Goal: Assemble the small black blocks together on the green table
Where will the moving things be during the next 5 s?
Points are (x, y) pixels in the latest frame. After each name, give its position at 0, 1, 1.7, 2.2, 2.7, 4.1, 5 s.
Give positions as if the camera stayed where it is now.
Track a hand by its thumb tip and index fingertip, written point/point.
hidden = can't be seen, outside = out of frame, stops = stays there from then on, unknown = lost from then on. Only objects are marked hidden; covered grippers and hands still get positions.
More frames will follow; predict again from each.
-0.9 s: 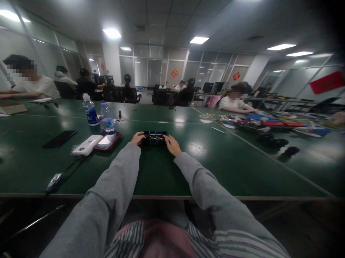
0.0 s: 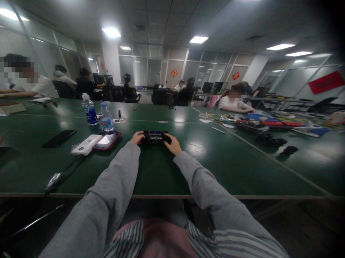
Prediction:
left hand: (144, 137)/(144, 132) (144, 137)/(144, 133) (144, 137)/(144, 133) (143, 136)/(143, 132) (148, 135)/(142, 133) (138, 133)/(137, 131) (141, 133)/(139, 133)
right hand: (166, 142)/(166, 134) (174, 137)/(174, 134) (174, 136)/(174, 135) (170, 140)/(173, 134) (169, 140)/(173, 134) (169, 141)/(175, 133) (172, 142)/(175, 135)

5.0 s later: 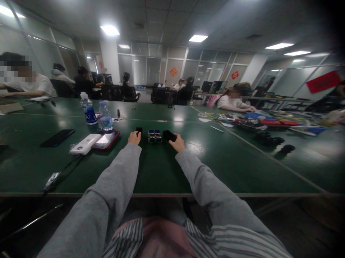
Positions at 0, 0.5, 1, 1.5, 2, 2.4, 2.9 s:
black box-shaped cover block: (169, 136) (205, 147) (266, 167) (269, 170) stops

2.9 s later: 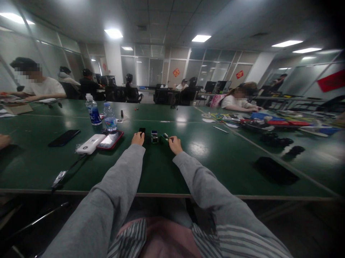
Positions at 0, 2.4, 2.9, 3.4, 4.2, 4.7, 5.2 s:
black box-shaped cover block: (276, 171) (276, 171) (241, 163) (219, 158) (167, 133) stops
small blue-topped block with green base: (165, 138) (272, 162) (245, 157) (219, 152) (167, 130) stops
right hand: (169, 139)/(169, 139) (270, 162)/(280, 155) unknown

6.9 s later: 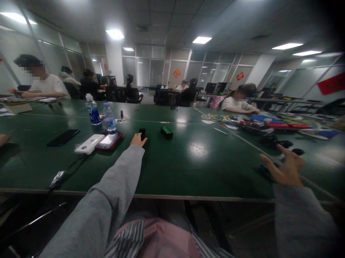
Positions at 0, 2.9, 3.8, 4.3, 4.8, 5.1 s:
black box-shaped cover block: (142, 134) (264, 168) (151, 144) (151, 144) (155, 139) (157, 136)
left hand: (147, 138)/(142, 133) (153, 135)/(155, 136) (150, 134)/(149, 139) (152, 135)/(149, 137) (154, 134)/(152, 130) (156, 139)/(151, 133)
right hand: (264, 157)/(278, 142) (262, 171)/(271, 163) (150, 150)/(153, 138) (150, 150)/(154, 138) (157, 142)/(160, 136) (159, 141)/(162, 135)

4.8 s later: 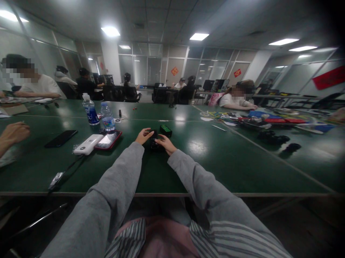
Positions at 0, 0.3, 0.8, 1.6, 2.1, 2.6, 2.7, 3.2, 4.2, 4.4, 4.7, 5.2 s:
left hand: (153, 132)/(150, 129) (155, 137)/(150, 132) (155, 138)/(151, 132) (154, 137)/(150, 132) (154, 137)/(150, 132) (153, 137)/(150, 132) (153, 137)/(150, 131) (154, 139)/(151, 131) stops
right hand: (156, 140)/(158, 134) (158, 139)/(160, 133) (158, 139)/(160, 134) (156, 137)/(160, 135) (155, 136)/(158, 135) (158, 135)/(156, 132) (157, 136)/(155, 133) (164, 135)/(165, 129) (166, 141)/(166, 132) (163, 140)/(167, 132) (167, 138)/(169, 131) (161, 141)/(160, 133)

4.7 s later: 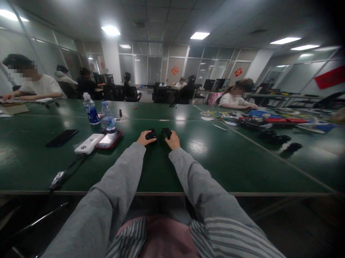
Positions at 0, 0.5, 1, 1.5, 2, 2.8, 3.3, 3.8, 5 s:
black box-shaped cover block: (167, 134) (162, 133) (161, 133) (161, 134) (167, 126) (171, 135) (170, 135) (172, 134) (175, 136)
black box-shaped cover block: (151, 134) (151, 134) (152, 134) (153, 134) (147, 123) (147, 135) (147, 135) (149, 135) (145, 135)
left hand: (155, 140)/(152, 132) (155, 140)/(152, 132) (158, 141)/(152, 131) (159, 140)/(153, 130) (153, 129)/(145, 119) (151, 143)/(147, 129) (152, 142)/(151, 132) (154, 141)/(155, 135) (139, 130)/(140, 126)
right hand: (167, 138)/(170, 130) (162, 141)/(161, 132) (161, 139)/(165, 131) (161, 139)/(165, 131) (166, 131)/(172, 123) (170, 133)/(170, 129) (164, 136)/(164, 132) (170, 135)/(173, 131) (176, 141)/(179, 134)

